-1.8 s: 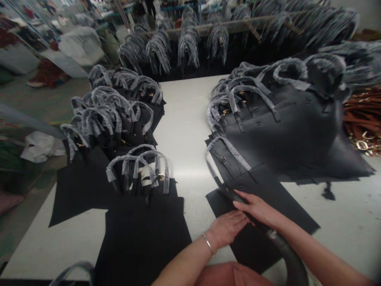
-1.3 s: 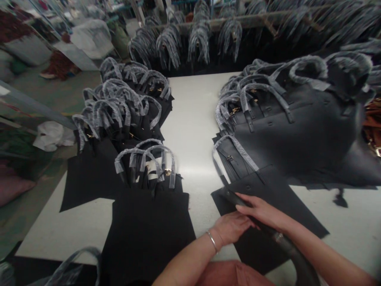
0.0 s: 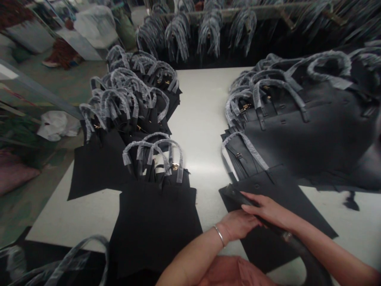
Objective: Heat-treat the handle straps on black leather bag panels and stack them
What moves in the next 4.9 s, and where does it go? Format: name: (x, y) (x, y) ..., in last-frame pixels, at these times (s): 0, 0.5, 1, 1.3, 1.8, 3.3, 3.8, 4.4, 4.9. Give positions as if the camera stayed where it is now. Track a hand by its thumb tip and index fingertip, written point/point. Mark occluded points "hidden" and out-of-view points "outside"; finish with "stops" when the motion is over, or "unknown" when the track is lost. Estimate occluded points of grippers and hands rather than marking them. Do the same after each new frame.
black nozzle tool with hose: (255, 210) (248, 207) (243, 194) (271, 205) (280, 221) (288, 218) (293, 224) (286, 222) (292, 228)
left hand: (253, 226)/(260, 225) (254, 226)/(261, 223) (254, 225)/(261, 222) (253, 227)/(259, 222) (239, 160)/(245, 156) (250, 189)/(250, 192) (256, 201)/(247, 195) (257, 210)/(254, 193) (254, 202)/(256, 198)
right hand: (240, 203)/(236, 191) (237, 205)/(233, 191) (235, 190)/(234, 179) (260, 198)/(259, 187) (273, 222)/(272, 203) (286, 218)/(269, 198) (286, 217)/(273, 201) (284, 222)/(269, 204) (284, 223)/(269, 205)

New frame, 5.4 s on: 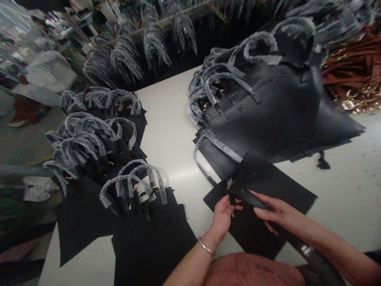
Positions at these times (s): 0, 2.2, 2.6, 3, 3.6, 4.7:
black nozzle tool with hose: (263, 210) hidden (280, 207) (278, 206) (284, 205) (257, 212)
black leather bag panel with wrapped handle: (259, 202) (251, 210) (251, 210) (251, 216) stops
left hand: (237, 203)/(239, 196) (222, 189)/(213, 178) (250, 219)/(248, 203) (246, 229)/(248, 213) (245, 231)/(247, 214) (245, 229)/(250, 220)

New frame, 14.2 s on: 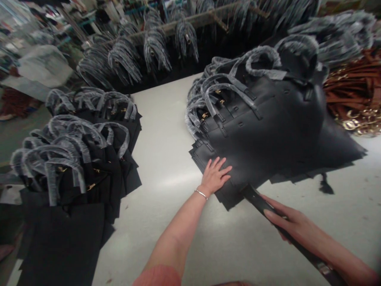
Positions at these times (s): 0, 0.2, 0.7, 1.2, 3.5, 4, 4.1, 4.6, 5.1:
black nozzle tool with hose: (273, 214) (267, 209) (261, 228) (249, 228) (312, 245) (347, 283) outside outside outside
stack of black leather bag panels with handles: (244, 151) (244, 151) (244, 151) (244, 151) (230, 170) (211, 216) (217, 228) (212, 213) (217, 218)
left hand: (230, 177)/(232, 168) (230, 177)/(232, 168) (229, 176)/(232, 168) (230, 178)/(232, 169) (211, 174)/(202, 170) (180, 224)/(167, 214) (202, 228)/(196, 216) (283, 245)/(275, 240) (280, 223)/(278, 222)
right hand: (265, 210)/(260, 197) (251, 199)/(247, 190) (250, 223)/(242, 209) (240, 223)/(233, 209) (325, 263)/(312, 232) outside/(336, 253) outside/(340, 259) outside outside/(360, 285)

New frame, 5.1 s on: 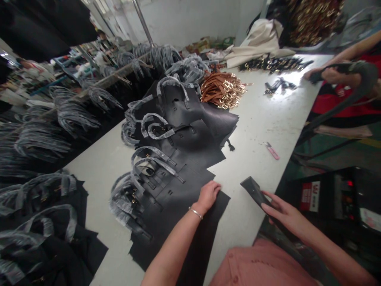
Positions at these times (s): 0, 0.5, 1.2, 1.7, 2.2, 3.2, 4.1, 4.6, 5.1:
black nozzle tool with hose: (262, 201) (259, 204) (256, 214) (248, 209) (247, 203) (235, 196) (205, 179) (199, 195) (204, 204)
stack of black leather bag panels with handles: (179, 221) (177, 219) (176, 223) (176, 223) (176, 223) (187, 216) (190, 223) (192, 228) (192, 228)
left hand: (219, 189)/(221, 189) (230, 197)/(227, 199) (215, 193)/(215, 186) (215, 194)/(218, 185) (215, 193)/(218, 186) (187, 184)/(176, 182) (196, 196)/(183, 190) (200, 218)/(195, 207) (201, 221)/(202, 213)
right hand: (262, 203)/(260, 192) (256, 204)/(255, 193) (244, 207)/(240, 201) (241, 204)/(237, 200) (240, 195)/(237, 191) (227, 190)/(228, 184) (196, 176)/(196, 171) (188, 191)/(189, 186) (193, 203)/(195, 198)

